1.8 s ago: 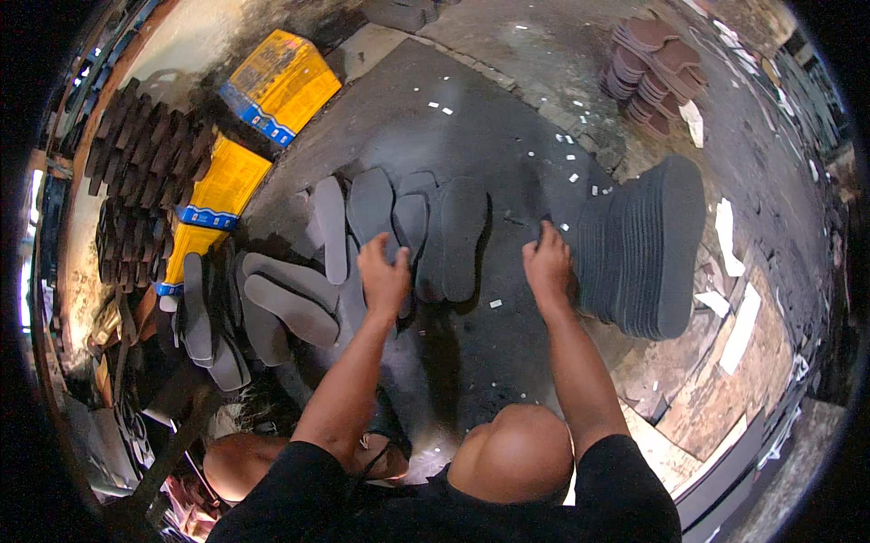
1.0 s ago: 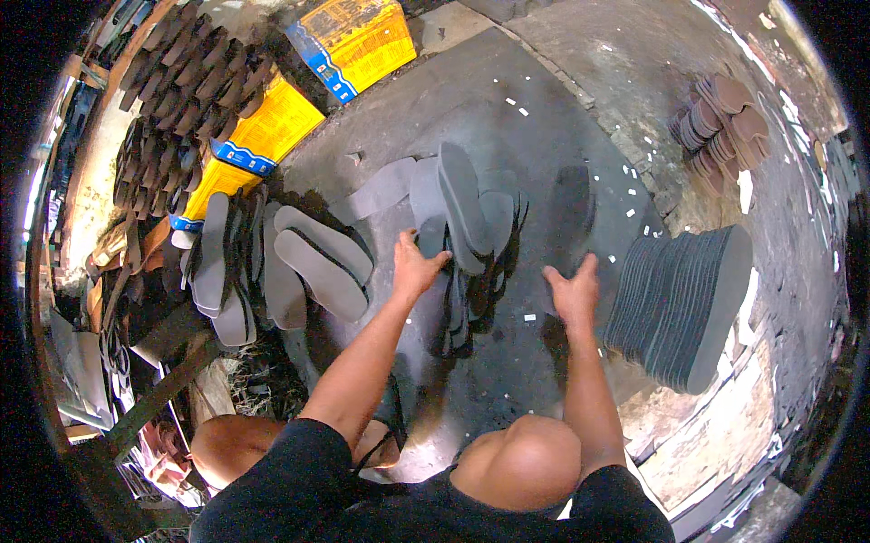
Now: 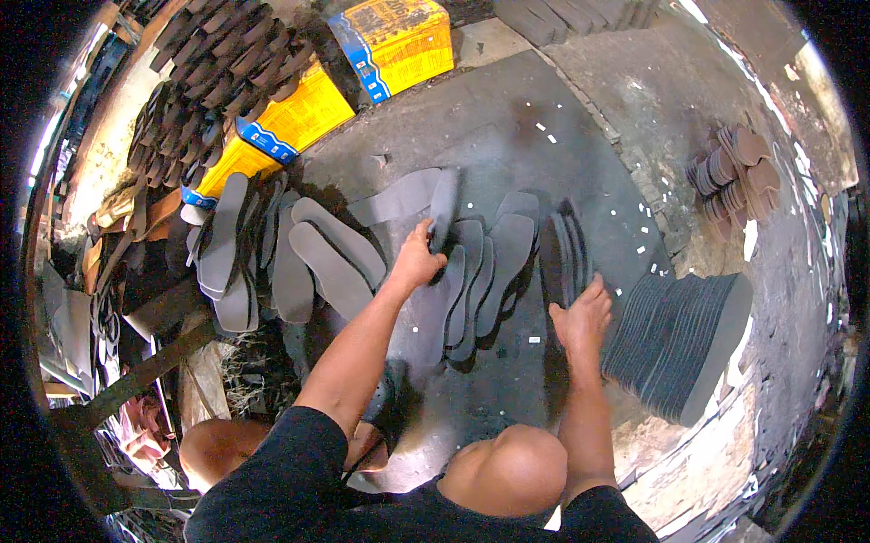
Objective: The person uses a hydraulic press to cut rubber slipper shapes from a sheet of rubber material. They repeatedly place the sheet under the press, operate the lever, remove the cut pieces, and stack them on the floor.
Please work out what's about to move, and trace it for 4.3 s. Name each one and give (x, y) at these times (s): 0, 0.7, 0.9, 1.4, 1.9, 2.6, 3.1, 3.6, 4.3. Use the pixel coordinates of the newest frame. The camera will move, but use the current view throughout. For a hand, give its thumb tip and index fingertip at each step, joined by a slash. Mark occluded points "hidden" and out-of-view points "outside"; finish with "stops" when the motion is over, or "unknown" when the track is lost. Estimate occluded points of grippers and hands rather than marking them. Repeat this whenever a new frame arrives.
bunch of dark rubber soles: (568, 251) (575, 310) (576, 294) (724, 324) (730, 343) (737, 352) stops
bunch of dark rubber soles: (483, 278) (481, 280) (471, 280) (485, 256) (487, 267) (515, 246) (525, 243) (525, 264) (537, 230)
single grey rubber sole: (397, 197) (397, 197) (397, 197) (397, 197) (397, 197) (397, 197) (397, 197) (397, 197) (458, 196)
left hand: (444, 251)/(424, 222) (461, 326)/(424, 283) (463, 316)/(421, 282) (475, 290)/(430, 259) (479, 290)/(446, 249) (505, 295)/(480, 247) (502, 292)/(495, 233) (515, 333)/(501, 262) (440, 210)/(431, 198)
right hand: (556, 304)/(603, 274) (539, 339)/(578, 310) (554, 345)/(599, 324) (717, 372)/(721, 333) (758, 351)/(744, 345) (615, 460)/(660, 426) (546, 321)/(554, 312) (515, 273)/(527, 261) (527, 279)/(553, 260)

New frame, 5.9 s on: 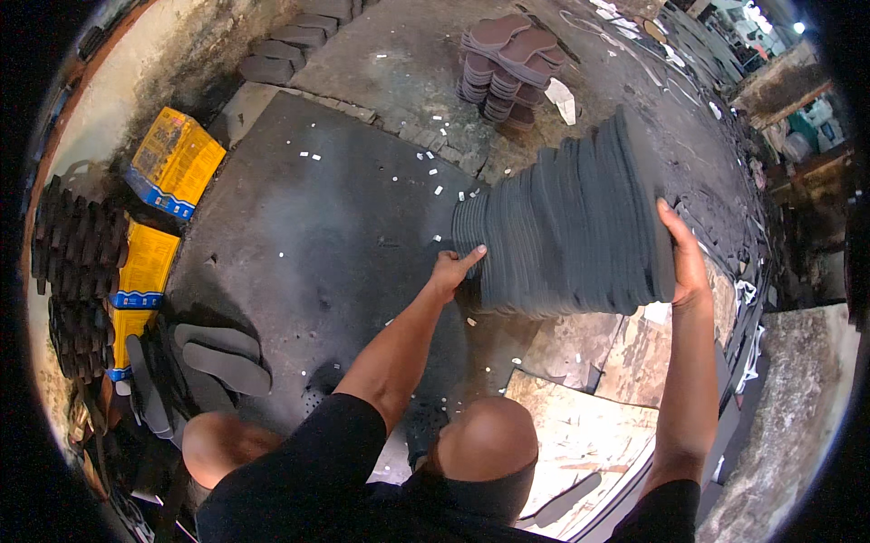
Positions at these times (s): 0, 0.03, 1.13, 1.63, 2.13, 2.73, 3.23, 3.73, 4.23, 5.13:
tall stack of dark rubber soles: (564, 231) (565, 229) (315, 217) (324, 238) (301, 203) (295, 209) (295, 217) (309, 234) (273, 179) (304, 221)
left hand: (481, 248)/(453, 256) (482, 245)/(455, 252) (263, 252)/(228, 258) (267, 264)/(242, 273) (245, 265)/(212, 249) (245, 281)/(226, 265) (245, 279)/(224, 266) (257, 273)/(229, 277) (226, 248)/(198, 241) (253, 262)/(237, 271)
right hand: (659, 198)/(630, 198) (663, 196)/(634, 196) (423, 169)/(413, 186) (398, 204)/(415, 200) (394, 199)/(404, 158) (384, 203)/(389, 170) (374, 199)/(381, 172) (375, 195)/(408, 180) (367, 175)/(383, 148) (365, 195)/(397, 171)

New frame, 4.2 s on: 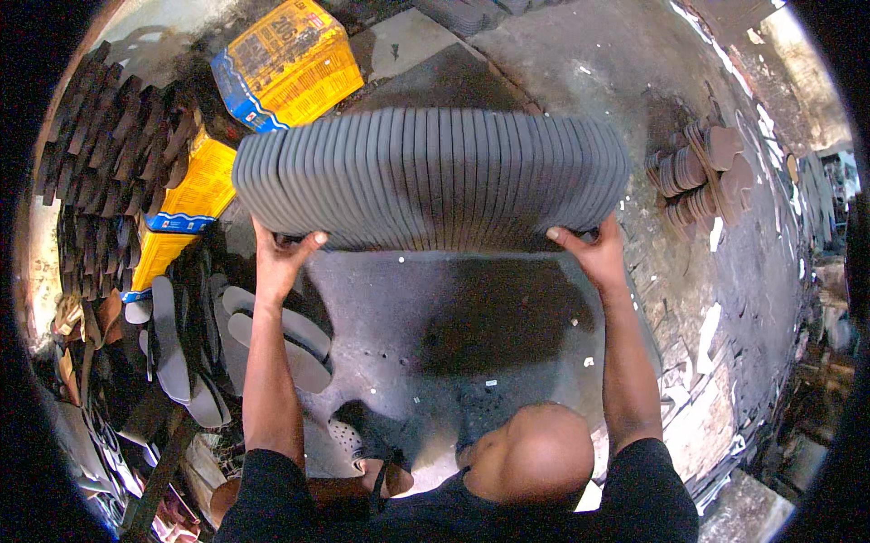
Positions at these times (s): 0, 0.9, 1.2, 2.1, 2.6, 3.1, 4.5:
tall stack of dark rubber soles: (432, 179) (434, 229) (431, 230) (425, 205) (432, 220) (429, 229) (436, 230)
left hand: (329, 237)/(287, 202) (348, 246)/(317, 236) (345, 250)/(309, 240) (331, 256)/(293, 217) (339, 263)/(315, 231) (349, 247)/(318, 240) (421, 265)/(331, 237)
right hand: (549, 238)/(572, 207) (521, 241)/(558, 223) (517, 251)/(558, 226) (536, 245)/(565, 194) (544, 262)/(558, 218) (530, 239)/(563, 218) (522, 238)/(563, 225)

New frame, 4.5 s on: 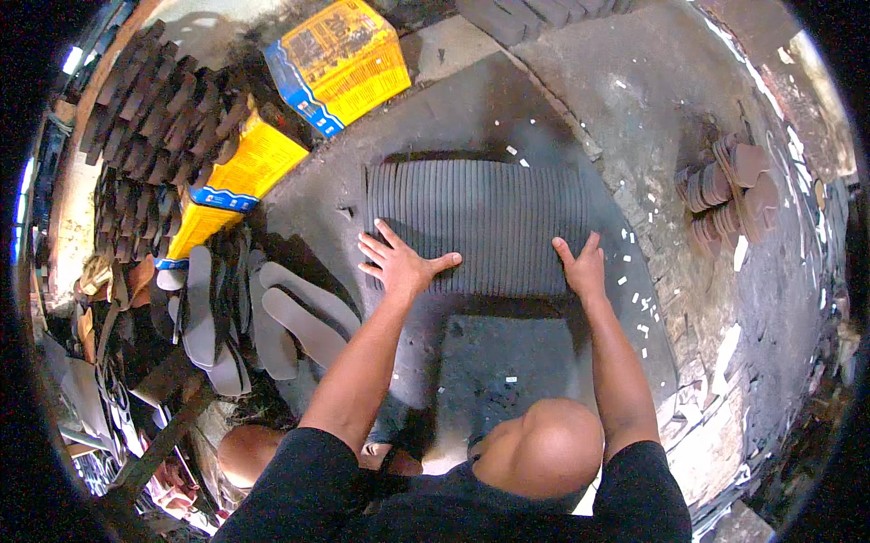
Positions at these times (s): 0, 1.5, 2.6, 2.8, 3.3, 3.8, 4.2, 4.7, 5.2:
tall stack of dark rubber soles: (473, 227) (659, 195) (582, 163) (575, 153) (565, 158) (571, 156) (579, 153) (648, 173) (582, 191)
left hand: (456, 258)/(373, 225) (545, 195)/(558, 212) (539, 258)/(517, 221) (538, 254)/(514, 217) (540, 254)/(514, 223) (542, 252)/(517, 223) (534, 253)/(510, 214) (301, 239)/(283, 194) (315, 325)/(348, 281)
right hand: (554, 242)/(593, 233) (734, 119)/(769, 156) (703, 118)/(714, 141) (695, 106)/(708, 127) (702, 121)/(698, 124) (688, 115)/(708, 130) (698, 104)/(712, 119) (694, 31)/(690, 21) (370, 315)/(374, 287)

